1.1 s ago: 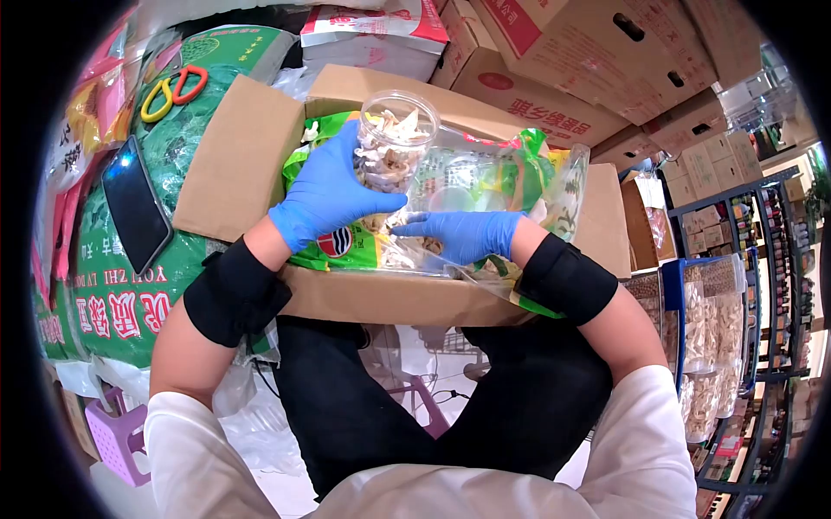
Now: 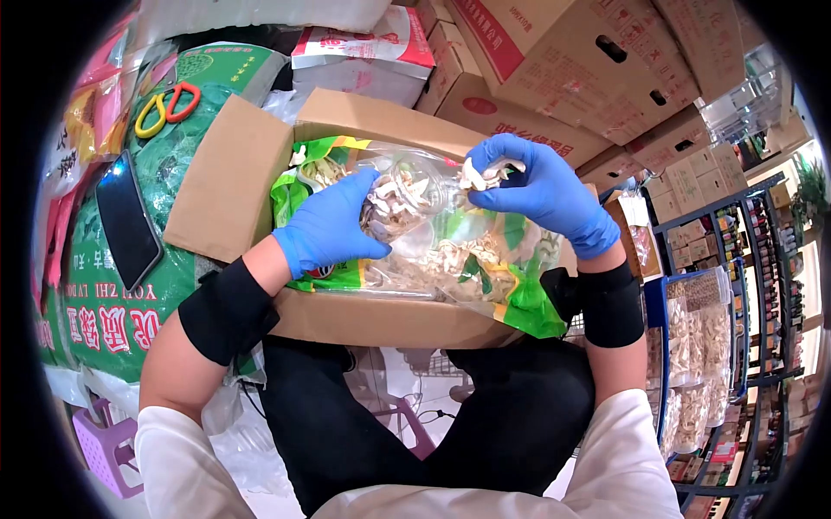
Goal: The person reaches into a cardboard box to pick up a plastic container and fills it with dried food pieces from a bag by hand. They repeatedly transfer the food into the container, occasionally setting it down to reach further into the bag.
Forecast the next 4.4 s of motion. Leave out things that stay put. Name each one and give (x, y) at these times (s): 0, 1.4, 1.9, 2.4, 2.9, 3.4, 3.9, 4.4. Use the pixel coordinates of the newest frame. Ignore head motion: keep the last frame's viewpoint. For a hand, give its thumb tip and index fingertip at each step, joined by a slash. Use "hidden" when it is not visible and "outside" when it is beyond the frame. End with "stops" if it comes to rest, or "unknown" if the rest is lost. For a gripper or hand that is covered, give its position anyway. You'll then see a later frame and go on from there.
right hand: (473, 196)/(471, 172) (433, 171)/(426, 138) (442, 165)/(433, 143) (418, 192)/(399, 165) (396, 232)/(373, 200) (426, 193)/(429, 175) (428, 168)/(438, 161) (433, 172)/(433, 167)

